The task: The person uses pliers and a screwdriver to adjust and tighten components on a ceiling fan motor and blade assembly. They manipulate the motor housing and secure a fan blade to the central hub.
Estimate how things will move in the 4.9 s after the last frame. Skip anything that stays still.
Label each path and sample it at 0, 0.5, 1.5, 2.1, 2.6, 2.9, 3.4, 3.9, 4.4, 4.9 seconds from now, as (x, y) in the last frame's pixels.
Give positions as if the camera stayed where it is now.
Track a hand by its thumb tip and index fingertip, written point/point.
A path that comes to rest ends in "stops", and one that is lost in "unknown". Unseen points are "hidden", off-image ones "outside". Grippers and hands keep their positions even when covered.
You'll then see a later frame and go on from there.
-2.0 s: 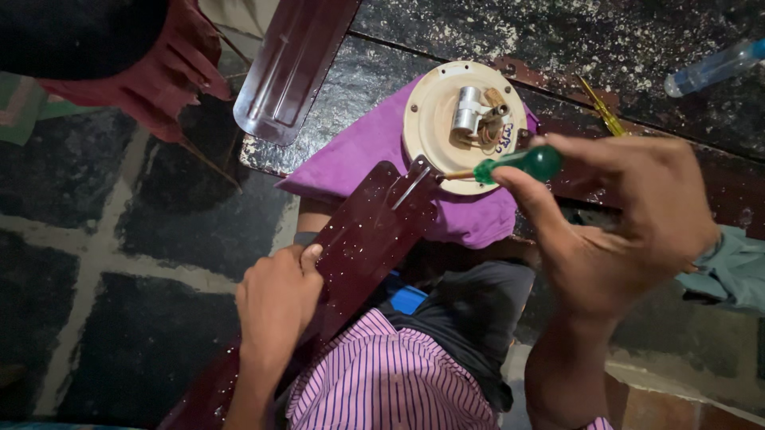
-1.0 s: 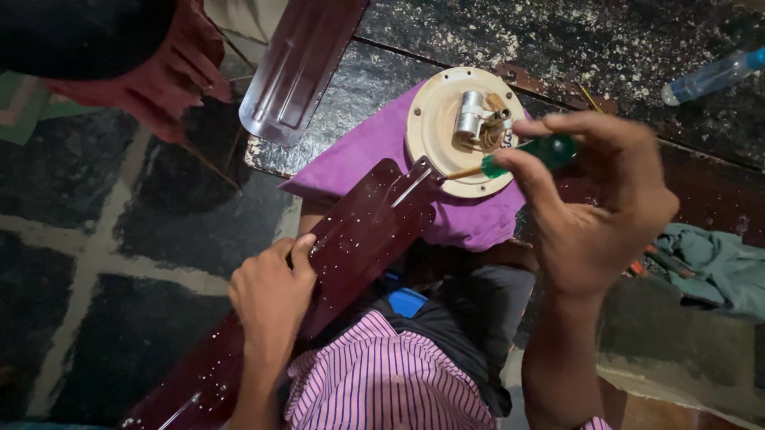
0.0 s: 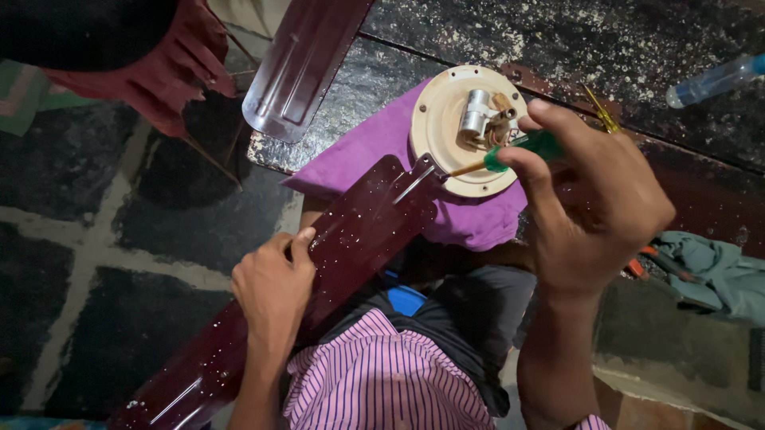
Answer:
green-handled screwdriver: (502, 158) (508, 164) (566, 147) (502, 144) (480, 153) (515, 143) (485, 155) (497, 153) (515, 158) (517, 156)
right hand: (501, 141)/(546, 98) (497, 147)/(564, 128) (546, 109)/(552, 109) (482, 154)/(518, 131) (446, 177)/(476, 126) (479, 129)/(533, 108) (512, 142)/(486, 133) (485, 126)/(522, 93) (525, 130)/(570, 121) (551, 143)/(584, 106)

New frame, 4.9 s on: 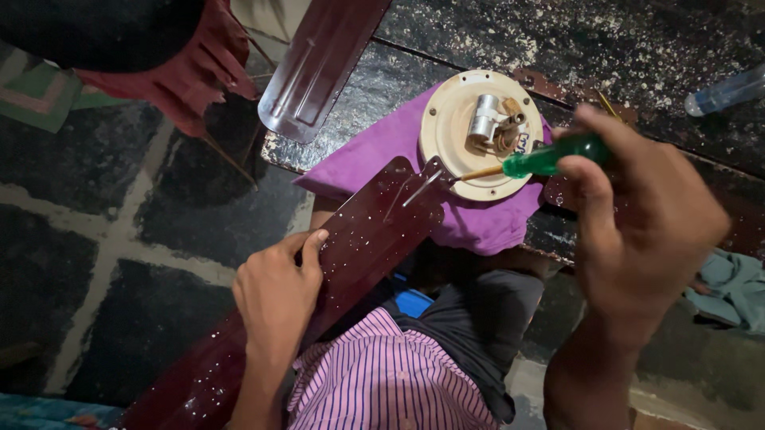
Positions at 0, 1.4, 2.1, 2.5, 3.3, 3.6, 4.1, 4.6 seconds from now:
green-handled screwdriver: (530, 164) (519, 161) (519, 168) (517, 159) (514, 171) (503, 164) (529, 173) (489, 178)
right hand: (564, 152)/(599, 115) (535, 176)/(565, 120) (546, 178)/(557, 120) (547, 161)/(572, 109) (520, 156)/(560, 129) (479, 151)/(532, 122) (530, 173)/(583, 169) (529, 176)/(539, 158)

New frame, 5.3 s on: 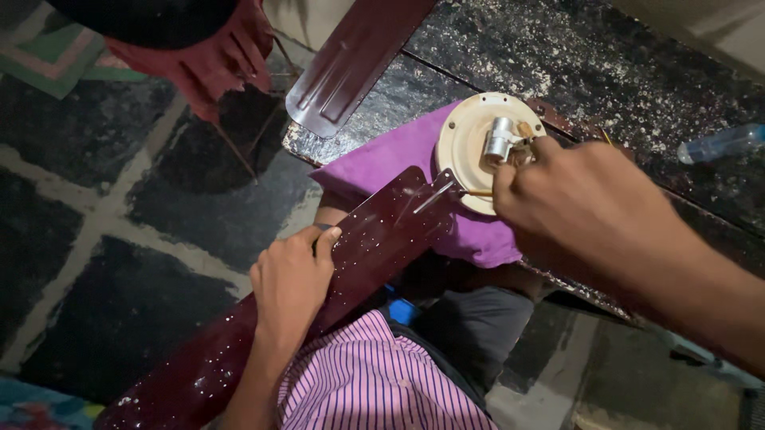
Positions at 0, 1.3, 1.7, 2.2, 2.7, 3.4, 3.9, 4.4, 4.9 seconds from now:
green-handled screwdriver: (488, 193) (499, 199) (503, 201) (508, 204) (498, 200) (490, 174) (481, 173) (488, 184) (482, 166)
speckled maroon fan blade: (293, 301) (312, 295) (315, 299) (302, 306) (307, 303) (292, 291) (291, 286) stops
left hand: (333, 230)/(319, 244) (334, 232)/(322, 246) (333, 234)/(321, 247) (336, 235)/(322, 246) (337, 232)/(325, 242) (328, 213)/(315, 222) (323, 212)/(312, 227) (325, 213)/(313, 232) (322, 210)/(310, 223)
right hand: (536, 198)/(531, 160) (549, 219)/(528, 183) (533, 237)/(529, 178) (561, 231)/(545, 186) (550, 227)/(532, 180) (549, 189)/(545, 160) (534, 186)/(527, 156) (555, 223)/(515, 166) (536, 178)/(534, 166)

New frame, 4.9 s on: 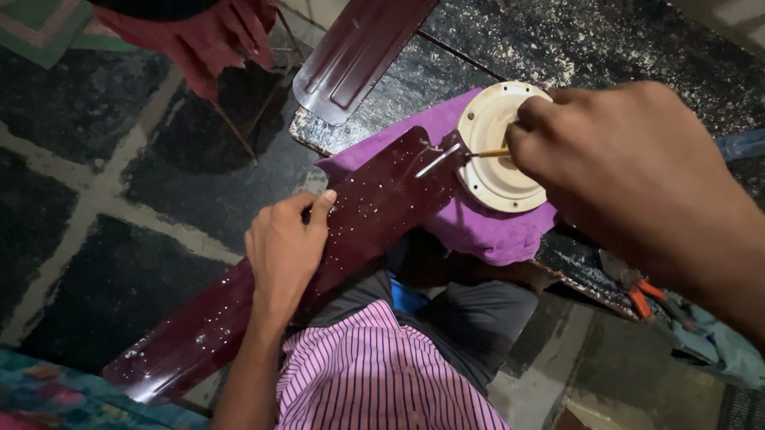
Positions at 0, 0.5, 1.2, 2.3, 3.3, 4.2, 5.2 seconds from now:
green-handled screwdriver: (502, 152) (505, 163) (507, 164) (498, 166) (496, 162) (541, 153) (637, 202)
speckled maroon fan blade: (293, 265) (293, 272) (287, 273) (288, 274) (294, 274) (292, 276) (346, 289)
left hand: (330, 192)/(316, 205) (333, 198)/(318, 211) (327, 197)/(313, 207) (326, 200)/(312, 215) (325, 201)/(314, 213) (324, 203)/(311, 215) (389, 228)/(374, 241)
right hand: (560, 166)/(559, 154) (572, 174)/(575, 163) (560, 184)/(574, 181) (559, 180)/(536, 137) (546, 174)/(582, 158) (535, 176)/(546, 113) (634, 199)/(691, 152)

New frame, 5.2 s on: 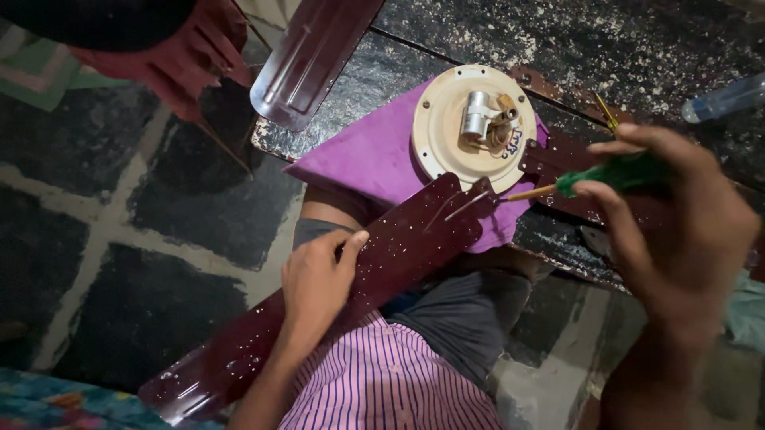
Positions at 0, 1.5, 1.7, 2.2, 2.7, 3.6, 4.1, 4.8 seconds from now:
green-handled screwdriver: (586, 180) hidden hidden (684, 201) (653, 184) (632, 178) (627, 161) (622, 177)
speckled maroon fan blade: (325, 296) (549, 243) (597, 278) (503, 324) (497, 320) (496, 322) (494, 320) (490, 324)
left hand: (361, 231)/(351, 245) (506, 171)/(501, 150) (556, 240)/(550, 216) (483, 331)/(472, 297) (469, 329)/(459, 304) (467, 332)/(451, 314) (471, 330)/(459, 306) (474, 319)/(452, 279)
right hand: (585, 178)/(629, 124) outside outside (729, 210)/(742, 191) (694, 193)/(708, 162) (650, 187)/(640, 170) (662, 169)/(672, 135) (642, 166)/(660, 132)

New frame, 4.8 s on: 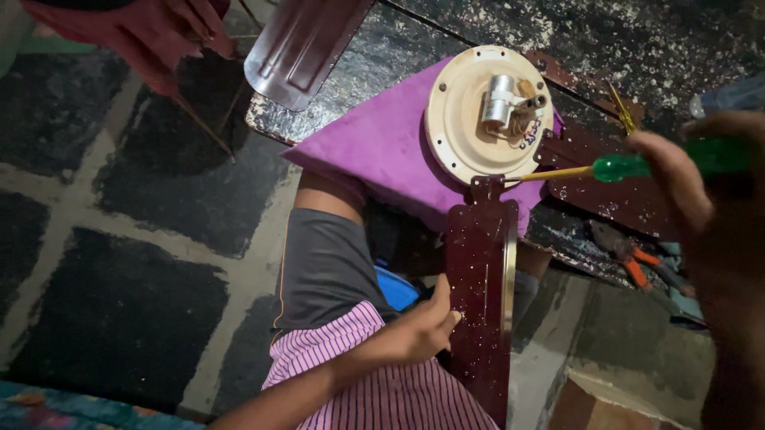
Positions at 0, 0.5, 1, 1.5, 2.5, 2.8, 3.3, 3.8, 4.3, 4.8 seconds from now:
green-handled screwdriver: (624, 167) (621, 155) (617, 167) (612, 154) (620, 159) (619, 171) (638, 156) (642, 166) (620, 168) (613, 167)
speckled maroon fan blade: (480, 315) (477, 309) (504, 305) (540, 315) stops
left hand: (465, 310)/(443, 269) (454, 299)/(440, 262) (488, 220)/(471, 201) (558, 163)/(581, 146) (573, 188)/(602, 163) (573, 186)/(607, 165) (593, 163)/(631, 127) (583, 175)/(667, 106) (575, 172)/(628, 108) (585, 189)/(636, 100)
right hand: (646, 156)/(667, 120) (644, 150)/(707, 123) (623, 153)/(711, 204) (643, 192)/(681, 123) (628, 189)/(682, 164) (618, 170)/(694, 188) (623, 199)/(674, 153) (628, 205)/(678, 133) (636, 156)/(723, 199) (629, 177)/(707, 178)

